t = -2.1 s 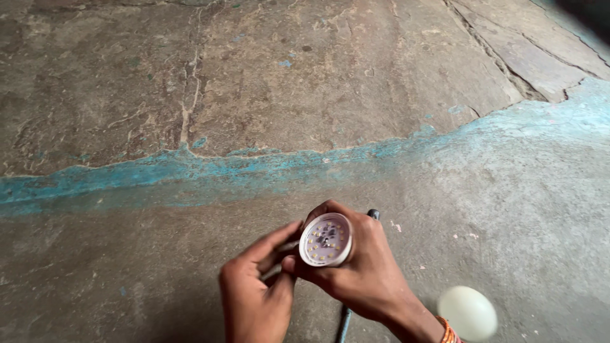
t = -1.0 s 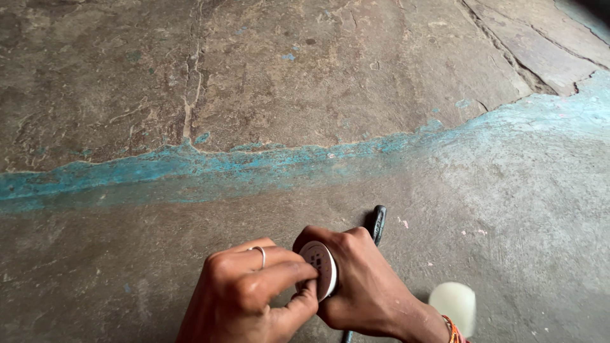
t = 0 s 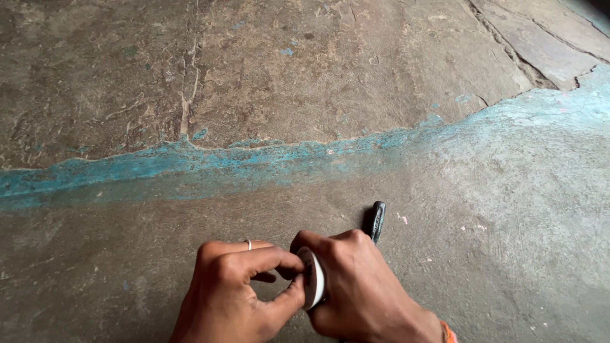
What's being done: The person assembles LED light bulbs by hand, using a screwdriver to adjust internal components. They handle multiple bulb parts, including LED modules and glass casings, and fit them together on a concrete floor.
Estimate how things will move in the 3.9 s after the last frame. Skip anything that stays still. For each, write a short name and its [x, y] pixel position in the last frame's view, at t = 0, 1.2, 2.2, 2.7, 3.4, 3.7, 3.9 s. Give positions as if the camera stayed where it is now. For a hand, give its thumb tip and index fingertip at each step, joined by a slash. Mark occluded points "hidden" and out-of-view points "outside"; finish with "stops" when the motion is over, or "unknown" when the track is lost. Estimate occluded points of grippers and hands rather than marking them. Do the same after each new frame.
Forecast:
white LED bulb body: [312, 277] [281, 239] [305, 266] [287, 249] [262, 261] [255, 253] [254, 252]
clear faceted bulb with red band and black base: hidden hidden hidden [411, 266] [312, 239] [310, 249] [305, 248]
left hand: [302, 279]/[301, 262] [305, 259]/[296, 223] [313, 288]/[290, 256] [307, 274]/[303, 229] [322, 279]/[296, 226] [305, 269]/[288, 223] [286, 257]/[277, 222]
right hand: [316, 292]/[301, 268] [322, 271]/[323, 221] [392, 327]/[405, 312] [426, 223]/[416, 228] [347, 258]/[324, 224] [309, 297]/[310, 210] [299, 283]/[311, 209]

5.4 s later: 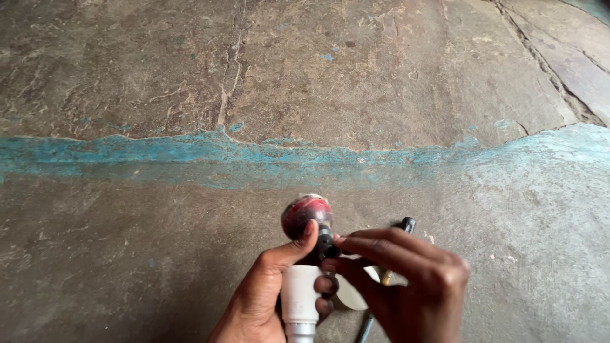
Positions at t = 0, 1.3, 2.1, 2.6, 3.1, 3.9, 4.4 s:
white LED bulb body: [301, 297] [295, 306] [281, 297] [286, 301] [277, 302] [279, 301] [244, 285]
clear faceted bulb with red band and black base: [310, 223] [302, 229] [290, 229] [301, 234] [288, 237] [279, 234] [270, 235]
left hand: [310, 226]/[323, 246] [301, 230]/[313, 252] [284, 230]/[302, 247] [294, 243]/[310, 269] [290, 243]/[305, 261] [294, 255]/[300, 262] [303, 268]/[283, 229]
right hand: [336, 256]/[342, 239] [330, 252]/[333, 251] [346, 257]/[334, 242] [334, 262]/[343, 259] [347, 262]/[336, 251] [349, 258]/[335, 246] [345, 259]/[323, 236]

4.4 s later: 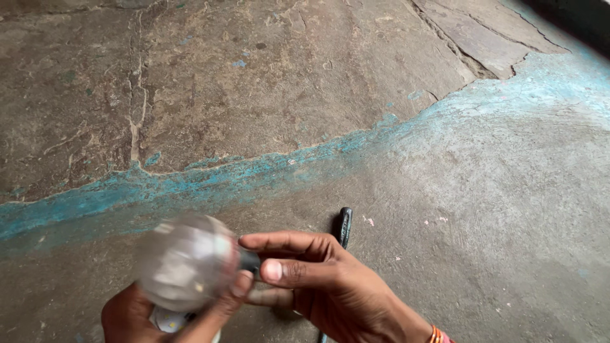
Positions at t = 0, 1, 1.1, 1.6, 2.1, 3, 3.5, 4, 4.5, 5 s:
white LED bulb body: [179, 322] [181, 290] [166, 294] [193, 288] [171, 319] [220, 313] [239, 320] [235, 316] [229, 317] [235, 319]
clear faceted bulb with red band and black base: [193, 262] [252, 224] [243, 232] [235, 235] [194, 245] [226, 240] [238, 256] [229, 253] [224, 255] [228, 262]
left hand: [242, 285]/[216, 250] [276, 308]/[196, 212] [274, 300]/[179, 207] [272, 285]/[193, 211] [203, 261]/[192, 230] [202, 243]/[232, 239] [220, 243]/[267, 255] [205, 233]/[255, 251] [200, 242]/[247, 237] [187, 236]/[249, 246]
right hand: [271, 268]/[248, 250] [291, 237]/[269, 224] [289, 239]/[266, 226] [287, 243]/[273, 226] [292, 257]/[295, 188] [286, 261]/[284, 209] [260, 282]/[264, 210] [282, 279]/[282, 203] [284, 269]/[290, 215] [269, 274]/[287, 212]

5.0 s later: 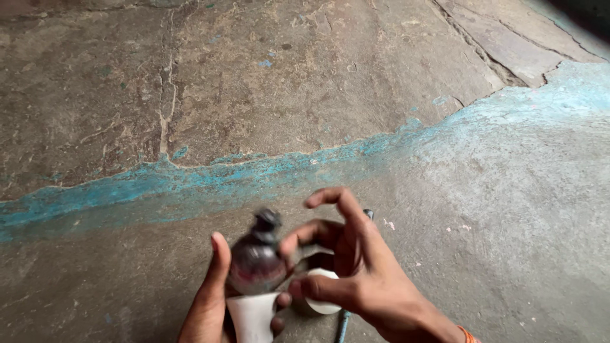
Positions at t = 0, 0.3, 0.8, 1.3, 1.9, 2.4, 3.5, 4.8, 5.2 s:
white LED bulb body: [254, 317] [241, 312] hidden hidden [239, 313] [235, 311] [239, 242] [187, 231] [188, 230]
clear faceted bulb with red band and black base: [258, 259] [250, 252] [267, 283] [270, 296] [292, 291] stops
long black-handled screwdriver: [344, 319] [344, 319] [354, 275] [385, 238] [386, 210] [357, 211] [343, 230] hidden [308, 233]
left hand: [211, 233]/[268, 246] [259, 249]/[260, 238] [300, 301]/[267, 266] [299, 328]/[264, 281] outside/[254, 274] [252, 341]/[250, 288] [258, 261]/[246, 208] [220, 236]/[183, 182] [220, 239]/[186, 183]
right hand: [290, 275]/[308, 215] [346, 261]/[342, 244] [356, 291]/[355, 260] [375, 215]/[390, 222] [409, 171]/[393, 156] [385, 186]/[386, 196] [355, 210]/[365, 210] [381, 229]/[349, 231] [373, 229]/[342, 225]

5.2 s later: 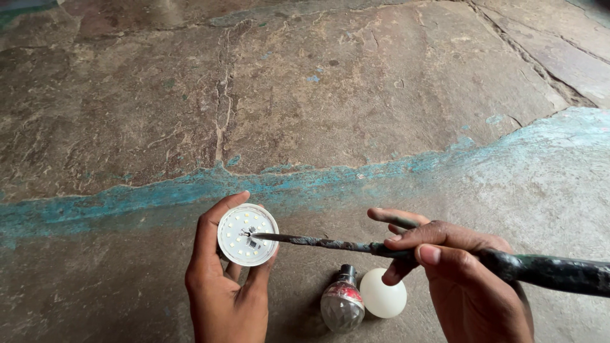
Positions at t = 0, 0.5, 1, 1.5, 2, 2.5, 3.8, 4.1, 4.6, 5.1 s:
white LED bulb body: [248, 235] [244, 235] [249, 240] [249, 241] [247, 236] [247, 241] [265, 240] [280, 250] [281, 253] [299, 259]
long black-handled screwdriver: [424, 253] [423, 259] [407, 265] [421, 264] [427, 246] [428, 245] [448, 217] [464, 201] [439, 260] [425, 277]
left hand: [275, 246]/[248, 192] [273, 248]/[245, 193] [279, 244]/[247, 202] [279, 249]/[253, 200] [279, 244]/[246, 198] [281, 241]/[243, 204] [286, 237]/[253, 207] [304, 252]/[279, 228] [299, 260]/[277, 231] [315, 267]/[299, 239]
right hand: [430, 248]/[396, 242] [414, 259]/[384, 249] [390, 263]/[366, 248] [405, 261]/[378, 253] [422, 240]/[393, 229] [414, 251]/[386, 237] [428, 213]/[402, 203] [454, 197]/[436, 215] [433, 266]/[453, 282] [330, 287]/[326, 232]

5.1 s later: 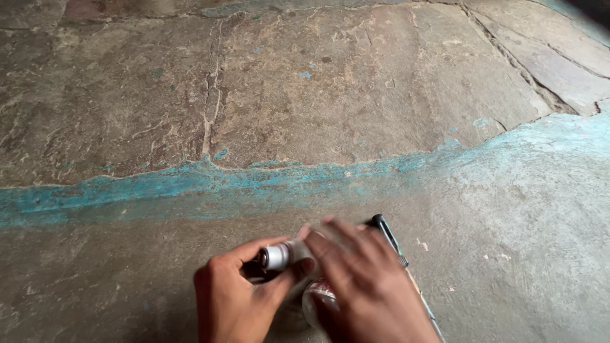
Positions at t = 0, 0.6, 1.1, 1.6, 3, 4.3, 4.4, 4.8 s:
white LED bulb body: [286, 256] [294, 261] [307, 274] [296, 278] [295, 295] [284, 294] [307, 281] [297, 282]
left hand: [302, 264]/[287, 236] [309, 264]/[303, 256] [317, 296]/[316, 257] [306, 297]/[303, 257] [258, 242]/[268, 197] [216, 235]/[246, 197] [235, 238]/[264, 200] [246, 244]/[269, 209]
right hand: [317, 285]/[315, 229] [310, 285]/[314, 240] [318, 293]/[328, 254] [312, 291]/[321, 260] [305, 298]/[314, 277] [307, 298]/[314, 296] [320, 294]/[326, 288] [312, 305]/[325, 296]

